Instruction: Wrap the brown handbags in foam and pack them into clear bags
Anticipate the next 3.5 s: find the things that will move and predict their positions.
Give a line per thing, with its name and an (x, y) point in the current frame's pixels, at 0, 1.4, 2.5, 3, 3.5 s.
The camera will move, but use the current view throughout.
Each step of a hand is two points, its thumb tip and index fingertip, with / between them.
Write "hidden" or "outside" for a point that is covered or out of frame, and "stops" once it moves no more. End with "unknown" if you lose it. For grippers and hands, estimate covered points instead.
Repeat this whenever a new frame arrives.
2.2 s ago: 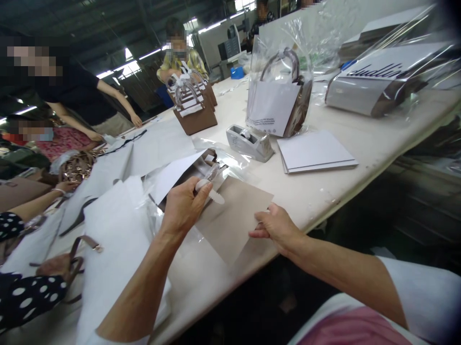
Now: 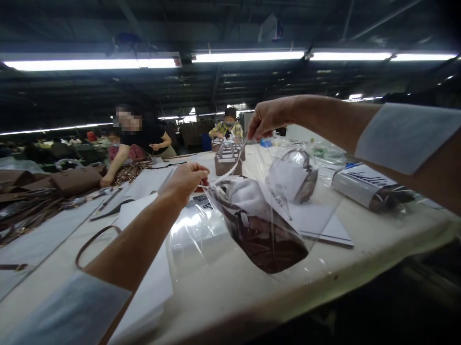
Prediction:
brown handbag packed in a clear bag: (259, 222) (267, 242) (250, 229) (255, 225) (260, 224)
left hand: (210, 174)/(209, 174) (231, 175)/(232, 169) (210, 204)/(201, 200) (235, 180)/(233, 185) (236, 181)/(233, 182)
right hand: (256, 132)/(257, 140) (267, 217)/(265, 216) (251, 196)/(242, 189) (288, 199)/(293, 203) (264, 184)/(264, 185)

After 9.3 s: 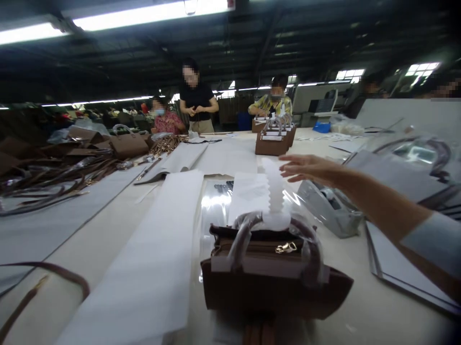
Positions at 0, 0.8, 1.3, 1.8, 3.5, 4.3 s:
brown handbag: (274, 273) (274, 273) (274, 273) (271, 277) (274, 283) (257, 278)
white foam sheet: (252, 195) (232, 174) (241, 165) (246, 198) (255, 201) (269, 307)
right hand: (287, 171)/(280, 161) (235, 162)/(228, 165) (256, 174)/(253, 169) (275, 206)/(267, 203) (262, 200)/(261, 198) outside/(310, 330)

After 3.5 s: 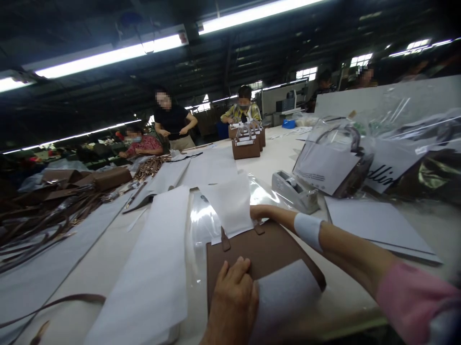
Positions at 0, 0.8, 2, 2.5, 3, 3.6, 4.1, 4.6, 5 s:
brown handbag: (259, 268) (252, 263) stops
white foam sheet: (232, 203) (247, 283) hidden hidden hidden (256, 252) (260, 251) (259, 253) (256, 247)
piece of clear tape: hidden hidden hidden (303, 185) (321, 203) (293, 269) (303, 287) hidden hidden
left hand: (248, 286)/(254, 291) (269, 211)/(263, 214) unknown
right hand: (233, 200)/(233, 199) (288, 306)/(269, 285) (315, 188)/(311, 188) (304, 182)/(306, 185) (319, 203)/(327, 207) (293, 267)/(303, 277) (304, 286)/(311, 279) (341, 289)/(345, 298) (267, 283)/(252, 252)

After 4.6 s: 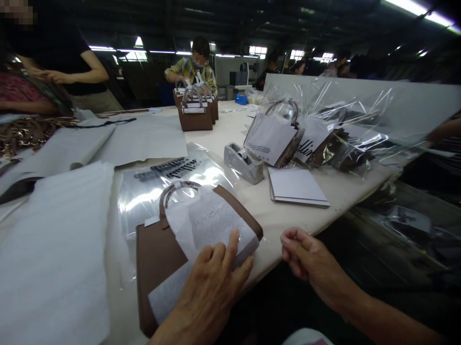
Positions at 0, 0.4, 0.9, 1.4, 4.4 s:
white foam sheet: (209, 230) (204, 225) (202, 212) (195, 242) (200, 246)
left hand: (231, 275)/(252, 258) (235, 309)/(246, 299) (169, 210)/(175, 201) (163, 243)/(168, 241) (164, 318)/(175, 310)
right hand: (280, 245)/(282, 251) (212, 269)/(197, 235) (216, 225)/(216, 240) (221, 258)/(189, 240) (263, 171)/(265, 173)

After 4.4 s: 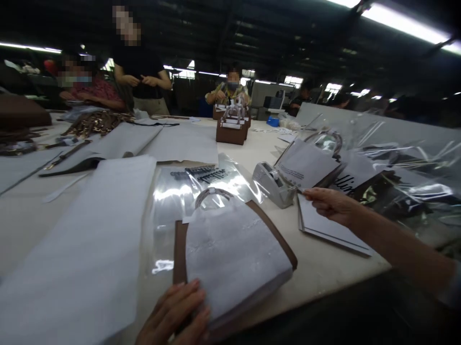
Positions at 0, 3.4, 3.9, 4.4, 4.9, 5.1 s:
brown handbag: (232, 259) hidden hidden (348, 212) stops
white foam sheet: (234, 259) hidden hidden (352, 216) stops
clear plastic bag with black logo: (202, 196) (208, 206) stops
left hand: (195, 324)/(207, 320) (194, 252)/(193, 259) (201, 247)/(198, 252) (205, 239)/(200, 245) (204, 244)/(200, 251) (201, 247)/(201, 250)

